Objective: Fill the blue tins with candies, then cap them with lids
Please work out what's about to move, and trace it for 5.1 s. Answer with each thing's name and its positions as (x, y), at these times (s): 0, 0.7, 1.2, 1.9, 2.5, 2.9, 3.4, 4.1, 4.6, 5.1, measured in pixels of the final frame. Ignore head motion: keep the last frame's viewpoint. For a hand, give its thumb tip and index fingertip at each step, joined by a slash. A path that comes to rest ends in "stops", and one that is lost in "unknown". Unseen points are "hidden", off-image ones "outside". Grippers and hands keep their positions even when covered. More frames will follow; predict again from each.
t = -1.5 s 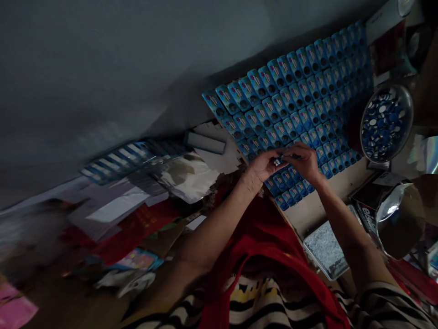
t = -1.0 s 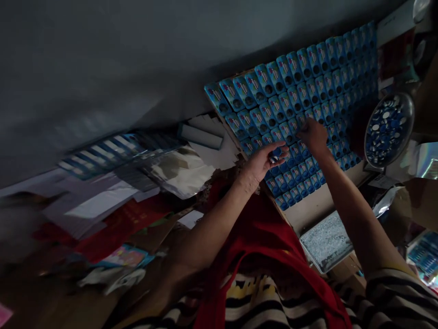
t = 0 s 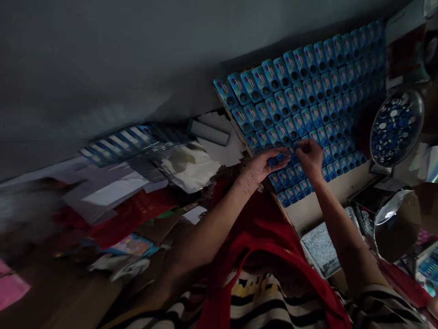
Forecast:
handful of blue lids: (276, 160) (262, 146) (278, 157) (258, 146) (255, 160) (249, 146) hidden hidden hidden hidden
left hand: (279, 152)/(285, 150) (263, 130)/(264, 135) (279, 154)/(279, 150) (269, 141)/(259, 142) (260, 146)/(261, 148) (243, 128)/(257, 135) (255, 142)/(261, 152) (235, 131)/(231, 134) (410, 129)/(405, 126) (401, 111)/(393, 119)
right hand: (297, 147)/(297, 145) (288, 132)/(293, 138) (281, 158)/(285, 160) (287, 138)/(290, 134) (283, 145)/(281, 143) (281, 138)/(284, 132) (260, 164)/(256, 165) (271, 141)/(268, 129) (391, 148)/(384, 151) (389, 130)/(386, 121)

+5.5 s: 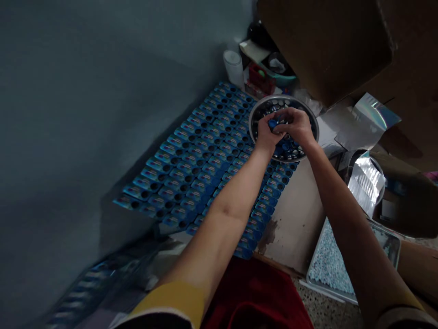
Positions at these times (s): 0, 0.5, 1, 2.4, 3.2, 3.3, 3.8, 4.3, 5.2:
handful of blue lids: (274, 124) (271, 122) (212, 202) (161, 245) (177, 201) (176, 195) (179, 192) (187, 197) (177, 196)
left hand: (274, 114)/(275, 114) (267, 109)/(271, 106) (208, 187)/(211, 185) (162, 232)/(161, 227) (173, 189)/(177, 185) (171, 183)/(177, 178) (172, 180)/(183, 172) (184, 185)/(184, 182) (164, 188)/(177, 176)
right hand: (275, 125)/(275, 117) (301, 122)/(298, 130) (248, 198)/(250, 192) (150, 249)/(165, 234) (208, 158)/(209, 156) (208, 150)/(208, 150) (211, 150)/(212, 146) unknown

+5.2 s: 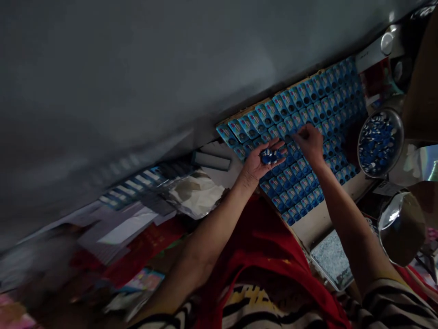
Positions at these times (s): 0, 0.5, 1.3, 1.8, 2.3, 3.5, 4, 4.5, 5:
handful of blue lids: (271, 156) (269, 160) (263, 159) (254, 159) (254, 155) (247, 160) (246, 168) (247, 169) (237, 165)
left hand: (268, 145)/(277, 139) (265, 149)/(273, 141) (260, 146)/(269, 142) (251, 147)/(262, 140) (245, 142)/(254, 133) (237, 148)/(248, 139) (245, 157)/(254, 150) (247, 156)/(253, 152) (229, 149)/(243, 146)

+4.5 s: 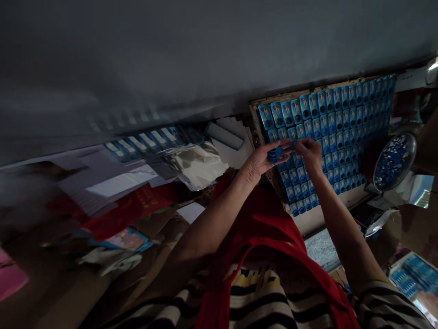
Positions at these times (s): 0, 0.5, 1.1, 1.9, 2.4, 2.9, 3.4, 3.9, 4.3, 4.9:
handful of blue lids: (276, 154) (269, 148) (265, 155) (261, 150) (254, 156) (255, 159) (287, 150) (299, 134) (301, 129) (293, 133)
left hand: (279, 142)/(286, 141) (266, 131)/(279, 132) (265, 141)/(275, 138) (259, 135)/(270, 132) (253, 141)/(261, 136) (250, 140)/(264, 142) (282, 136)/(292, 140) (294, 114)/(305, 117) (296, 114)/(306, 113) (293, 119)/(302, 119)
right hand: (294, 142)/(294, 145) (295, 140)/(300, 137) (285, 152)/(286, 152) (280, 139)/(280, 139) (282, 146)/(279, 147) (276, 142)/(278, 140) (303, 139)/(304, 137) unknown

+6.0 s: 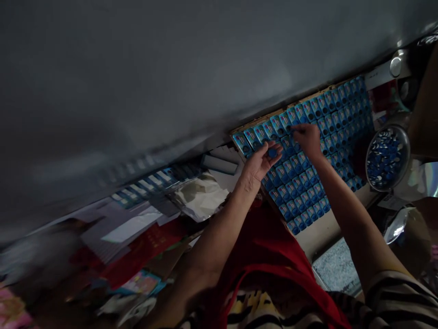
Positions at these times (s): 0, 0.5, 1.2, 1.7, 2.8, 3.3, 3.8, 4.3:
handful of blue lids: hidden hidden hidden hidden (386, 155) (381, 155) (377, 155) (381, 164)
left hand: (267, 143)/(272, 140) (264, 136)/(270, 133) (246, 136)/(244, 136) (276, 147)/(272, 145) unknown
right hand: (293, 134)/(287, 132) (285, 119)/(290, 117) (287, 130)/(284, 128) (297, 138)/(300, 137) (394, 151)/(391, 148) (402, 164)/(405, 159) (393, 172)/(396, 171) (385, 191)/(386, 187)

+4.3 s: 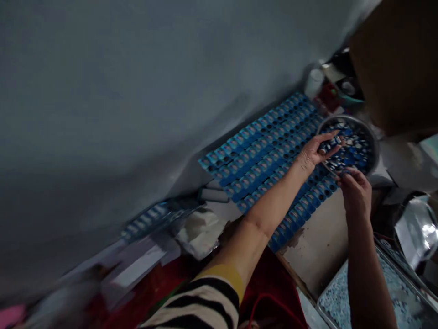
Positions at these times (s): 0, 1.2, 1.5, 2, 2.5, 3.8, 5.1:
handful of blue lids: (330, 146) (205, 177) (214, 182) (208, 178) hidden (201, 189) (230, 190)
left hand: (332, 135)/(332, 133) (204, 172)/(204, 166) (214, 176)/(212, 170) (209, 171)/(209, 166) unknown
right hand: (342, 173)/(346, 169) (223, 155)/(226, 154) (215, 170)/(215, 173) (229, 154)/(229, 154) (217, 158)/(221, 156) (199, 180)/(199, 179) (238, 179)/(240, 179)

